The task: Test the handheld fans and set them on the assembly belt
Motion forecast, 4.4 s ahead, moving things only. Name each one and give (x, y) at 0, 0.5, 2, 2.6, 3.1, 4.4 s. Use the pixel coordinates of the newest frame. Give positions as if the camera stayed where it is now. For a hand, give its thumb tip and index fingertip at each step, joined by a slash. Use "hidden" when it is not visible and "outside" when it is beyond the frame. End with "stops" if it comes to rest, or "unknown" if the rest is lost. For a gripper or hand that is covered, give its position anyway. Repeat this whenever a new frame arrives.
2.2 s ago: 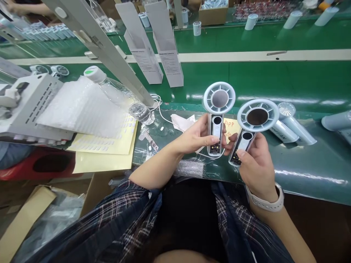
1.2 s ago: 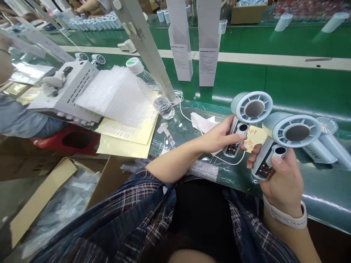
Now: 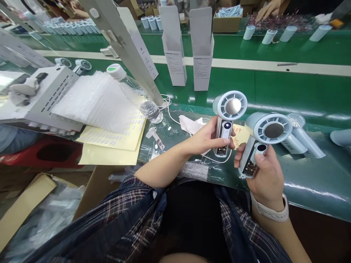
light blue handheld fan: (228, 119) (229, 122) hidden (230, 121) (227, 120) (231, 149)
light blue handheld fan: (264, 139) (264, 139) (259, 147) (265, 130) (269, 134) (267, 158)
left hand: (234, 143)/(227, 127) (237, 149)/(226, 124) unknown
right hand: (254, 150)/(251, 141) (262, 147)/(252, 140) (270, 153)/(247, 148) (269, 136)/(249, 130) (275, 137)/(254, 134) (236, 166)/(261, 142)

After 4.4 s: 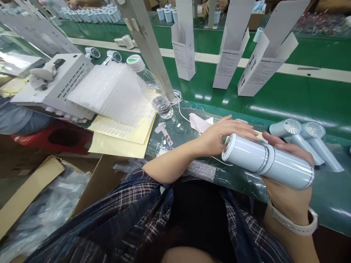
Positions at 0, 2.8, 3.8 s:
light blue handheld fan: (246, 153) (254, 133) (227, 143)
light blue handheld fan: (290, 168) (278, 139) (278, 139)
bubble wrap bag: hidden (124, 102) (198, 122)
left hand: (247, 149)/(253, 145) (123, 85)/(116, 86) (212, 126)/(217, 119)
right hand: (250, 171)/(280, 150) (255, 148)/(259, 149) (229, 160)/(232, 151)

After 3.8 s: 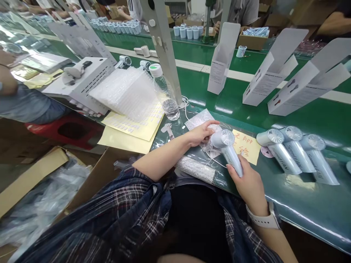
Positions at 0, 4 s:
right hand: (229, 164)/(233, 157) (292, 153)/(295, 153)

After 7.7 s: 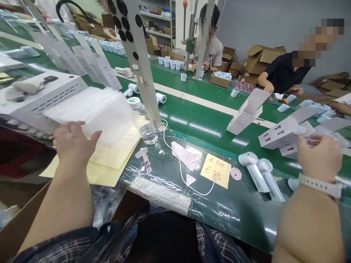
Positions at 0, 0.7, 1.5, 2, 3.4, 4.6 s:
light blue handheld fan: (253, 169) (246, 170) (212, 179) (214, 181) (317, 117) hidden
bubble wrap bag: (99, 117) (152, 140) (182, 155) (199, 144) (316, 115) hidden
left hand: (100, 123)/(90, 131) (186, 143)/(179, 139) (201, 160)/(207, 153) (207, 169)/(223, 162) (204, 177)/(212, 171) (208, 185)/(212, 175)
right hand: (299, 137)/(308, 140) (241, 181)/(246, 188) (213, 195)/(216, 187) (213, 192)/(217, 187) (323, 124)/(332, 119) unknown

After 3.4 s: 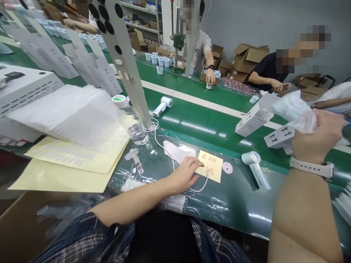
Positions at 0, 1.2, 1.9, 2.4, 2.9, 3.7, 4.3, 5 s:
light blue handheld fan: (163, 106) (163, 106) (163, 106) (171, 114) (160, 100) (195, 127) (143, 155) (160, 154)
light blue handheld fan: (116, 91) (116, 91) (116, 91) (116, 91) (154, 96) (172, 142) (147, 152) (161, 153)
white charging cable: (196, 190) (196, 190) (196, 190) (190, 190) (191, 187) (191, 188) (162, 199) (173, 199)
left hand: (197, 174)/(204, 168) (201, 181)/(205, 171) (196, 172)/(200, 166) (191, 124)/(190, 118) (166, 108)/(153, 100) (180, 121)/(193, 125) (158, 145)/(184, 150) (154, 153)/(185, 155)

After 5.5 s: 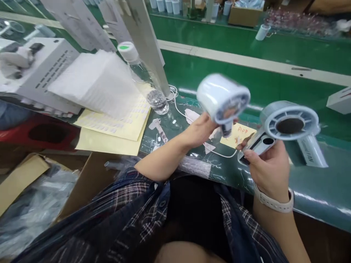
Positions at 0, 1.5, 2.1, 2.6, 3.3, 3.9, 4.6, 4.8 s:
light blue handheld fan: (280, 130) (265, 136) (273, 139) (266, 139) (265, 139) (274, 148) (255, 136) (217, 124)
light blue handheld fan: (224, 102) hidden (237, 118) (234, 124) (235, 124) (238, 131) (229, 132) (189, 121)
right hand: (241, 146)/(253, 134) (251, 146)/(248, 139) (257, 147)/(251, 141) (272, 141)/(250, 138) (275, 143)/(258, 138) (281, 142)/(257, 145) (257, 135)/(256, 126) unknown

